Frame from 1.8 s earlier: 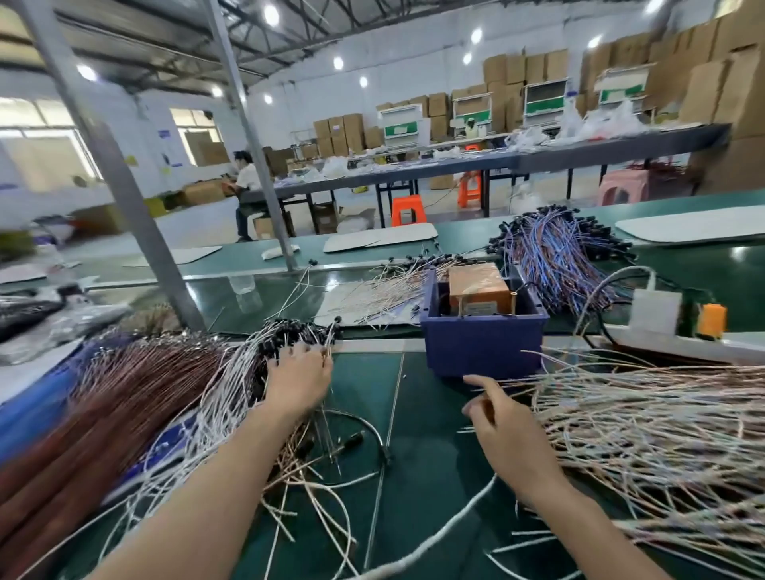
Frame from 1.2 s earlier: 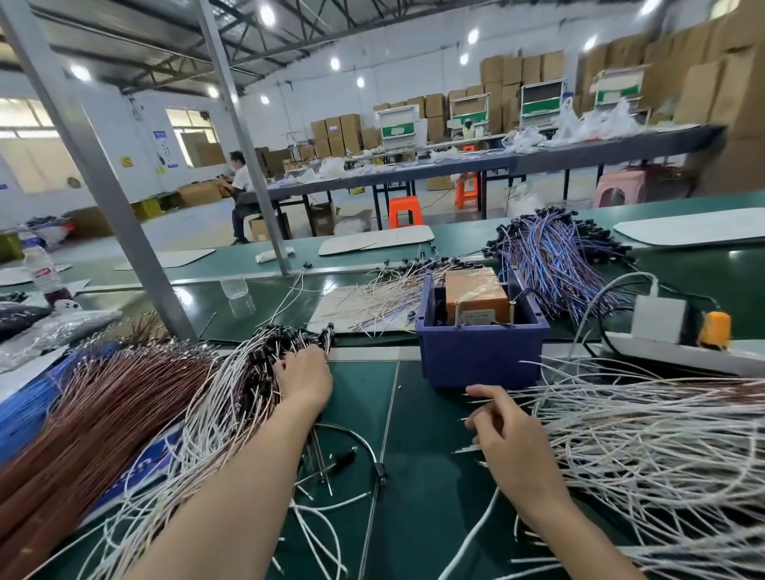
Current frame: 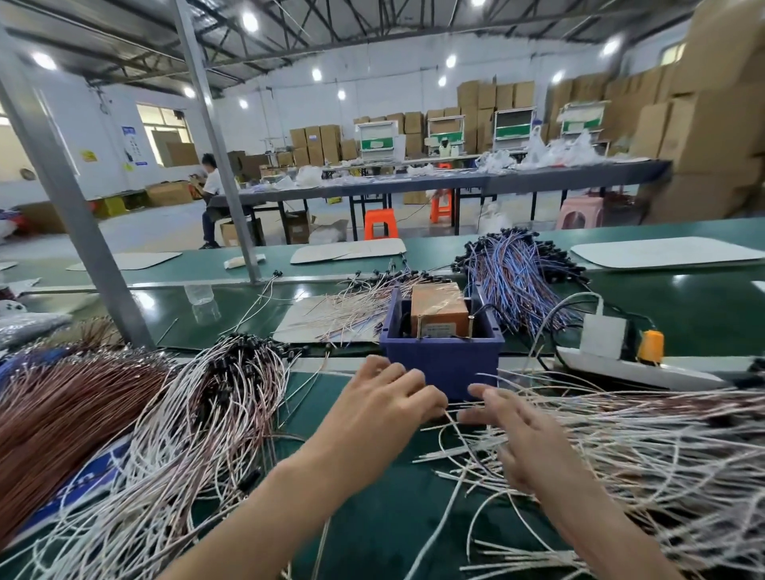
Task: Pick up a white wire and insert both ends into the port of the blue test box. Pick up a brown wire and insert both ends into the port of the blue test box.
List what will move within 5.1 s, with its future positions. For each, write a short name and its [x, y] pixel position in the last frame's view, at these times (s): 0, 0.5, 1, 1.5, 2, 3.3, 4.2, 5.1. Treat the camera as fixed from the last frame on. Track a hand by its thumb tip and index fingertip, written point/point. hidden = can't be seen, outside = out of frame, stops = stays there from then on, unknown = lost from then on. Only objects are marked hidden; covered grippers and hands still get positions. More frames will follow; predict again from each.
white and brown wire with black socket: [449, 416] [435, 396] [432, 405] [435, 448] [434, 434] [439, 427] hidden hidden
left hand: [439, 410]/[442, 404] [373, 345]/[389, 344] [381, 346]/[392, 348] [383, 373]/[373, 348] [384, 387]/[390, 367] [345, 388]/[359, 387] [342, 347]/[351, 354] [282, 352]/[288, 354]
right hand: [489, 391]/[468, 391] [442, 420]/[427, 421] [448, 430]/[429, 439] [478, 410]/[455, 391] [473, 384]/[474, 356] [542, 359]/[527, 341] [514, 342]/[504, 328] [428, 372]/[415, 354]

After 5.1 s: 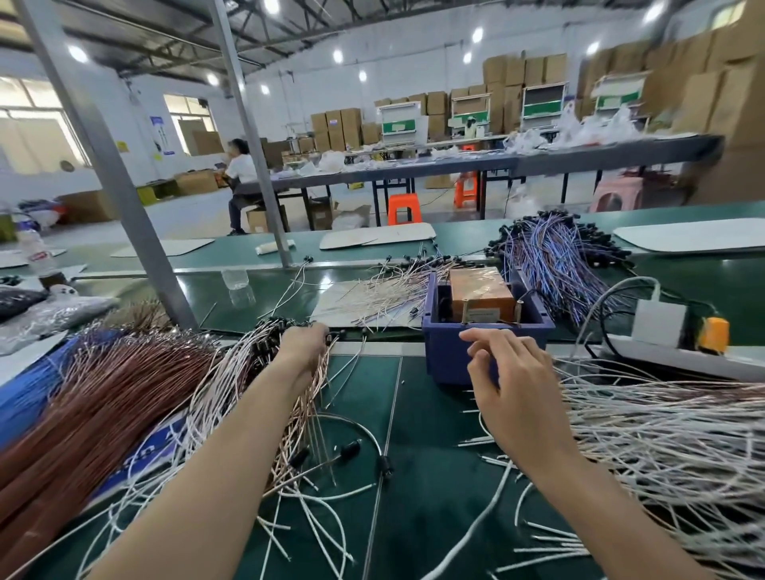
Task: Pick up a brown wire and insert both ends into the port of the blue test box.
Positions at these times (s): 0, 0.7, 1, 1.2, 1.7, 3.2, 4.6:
white and brown wire with black socket: [313, 380] [478, 384] [491, 377] [485, 363] [475, 396] [483, 412] [488, 415]
left hand: [323, 335]/[329, 337] [464, 398]/[467, 398] [443, 357]/[448, 346] [464, 355]/[482, 345] [423, 300]/[441, 300] [439, 362]/[451, 375] [403, 364]/[415, 378]
right hand: [477, 356]/[464, 338] [528, 290]/[516, 281] [551, 306]/[522, 300] [478, 360]/[462, 373] [480, 415]/[464, 410] [529, 343]/[525, 349] [579, 337]/[562, 340]

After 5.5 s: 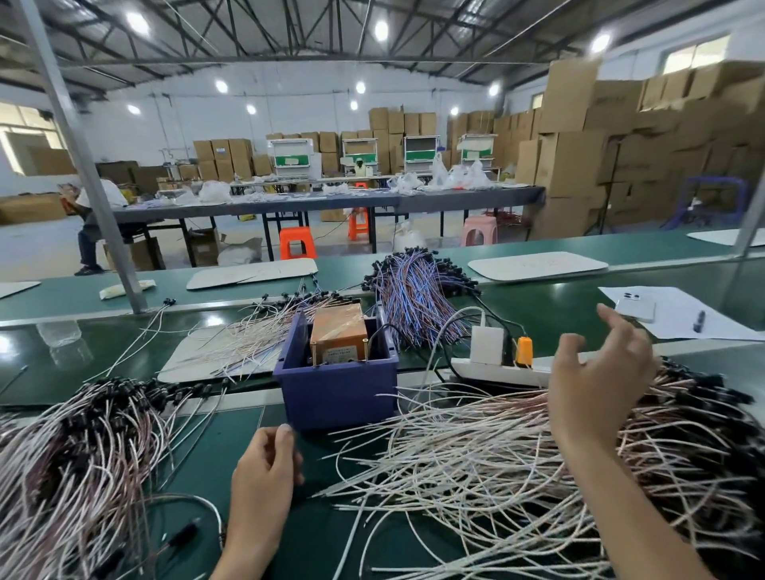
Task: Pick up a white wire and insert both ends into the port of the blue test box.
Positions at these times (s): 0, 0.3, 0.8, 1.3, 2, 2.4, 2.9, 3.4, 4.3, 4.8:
white and brown wire with black socket: hidden hidden hidden hidden hidden [159, 438] [274, 407] [328, 408] [335, 421] [325, 469]
left hand: [285, 428]/[297, 447] [293, 424]/[305, 444] [182, 418]/[174, 428] [180, 438]/[180, 415] [180, 447]/[183, 441] [171, 393]/[176, 396] [266, 403]/[316, 391] [197, 367]/[197, 358] [226, 402]/[222, 375] [256, 420]/[266, 418]
right hand: [574, 339]/[597, 314] [396, 392]/[389, 365] [340, 457]/[331, 439] [343, 453]/[334, 435] [342, 461]/[329, 433] [349, 455]/[336, 428] [354, 380]/[300, 417] [344, 416]/[316, 416] [403, 381]/[374, 390] [384, 413]/[398, 371]

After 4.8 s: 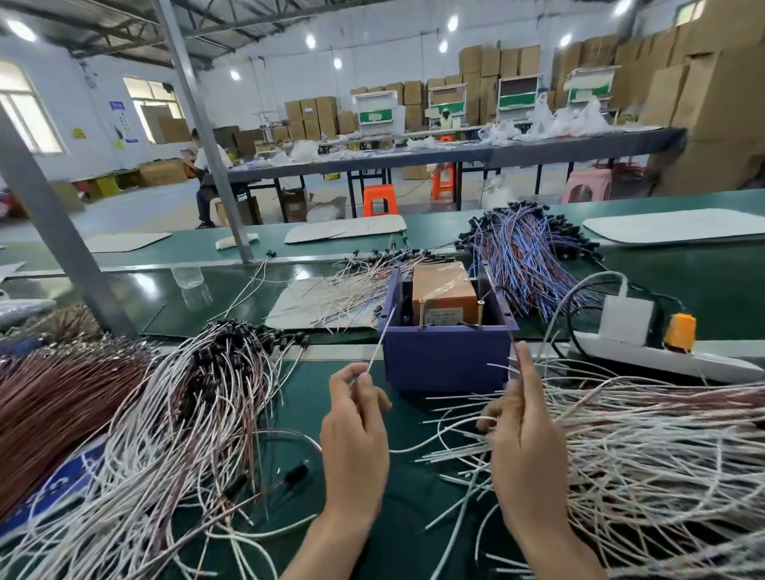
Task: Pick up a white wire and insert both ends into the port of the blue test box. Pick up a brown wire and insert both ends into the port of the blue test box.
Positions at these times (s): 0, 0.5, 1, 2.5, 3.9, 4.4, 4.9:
white and brown wire with black socket: [436, 437] [440, 436] [439, 437] [441, 446] [449, 449] hidden hidden
left hand: [365, 376]/[374, 374] [371, 379]/[384, 378] [370, 379]/[383, 379] [374, 379]/[387, 381] [337, 376]/[352, 375] [390, 400]/[412, 399] [361, 388]/[380, 396]
right hand: [507, 387]/[523, 341] [510, 390]/[511, 350] [521, 390]/[511, 355] [516, 389]/[501, 359] [513, 419]/[487, 404] outside/[733, 300] [484, 411]/[470, 384]

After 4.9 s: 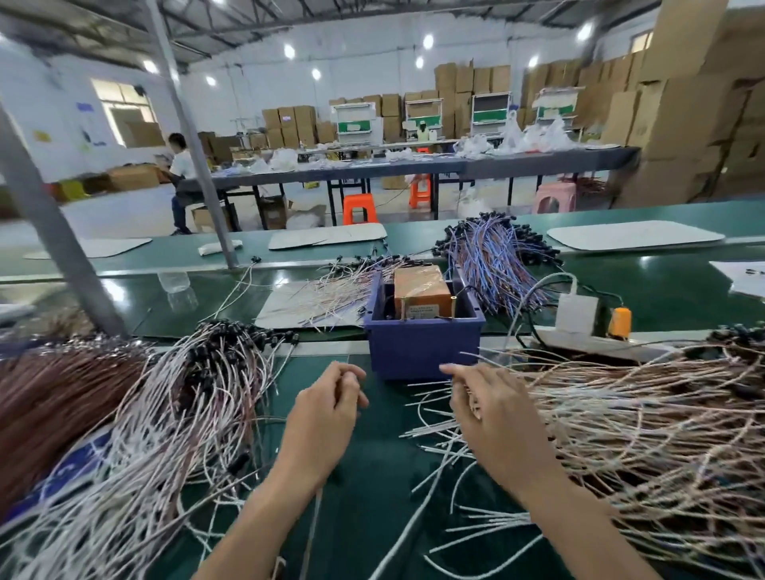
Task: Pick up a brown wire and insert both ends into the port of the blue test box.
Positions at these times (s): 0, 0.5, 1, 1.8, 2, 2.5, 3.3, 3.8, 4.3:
white and brown wire with black socket: [273, 420] [296, 427] [410, 360] [462, 429] [445, 417] [473, 356] [423, 394] [420, 391] [414, 388]
left hand: [347, 374]/[365, 380] [293, 418]/[303, 408] [415, 362]/[416, 353] [440, 422]/[455, 409] [420, 412]/[446, 390] [377, 374]/[405, 370] [348, 325]/[368, 347] [355, 364]/[364, 387] [364, 360]/[370, 379]
right hand: [453, 389]/[442, 368] [434, 413]/[419, 392] [451, 329]/[437, 310] [459, 364]/[418, 404] [439, 393]/[416, 380] [471, 372]/[451, 361] [450, 394]/[424, 384] [477, 353]/[468, 354] [465, 332]/[459, 338]

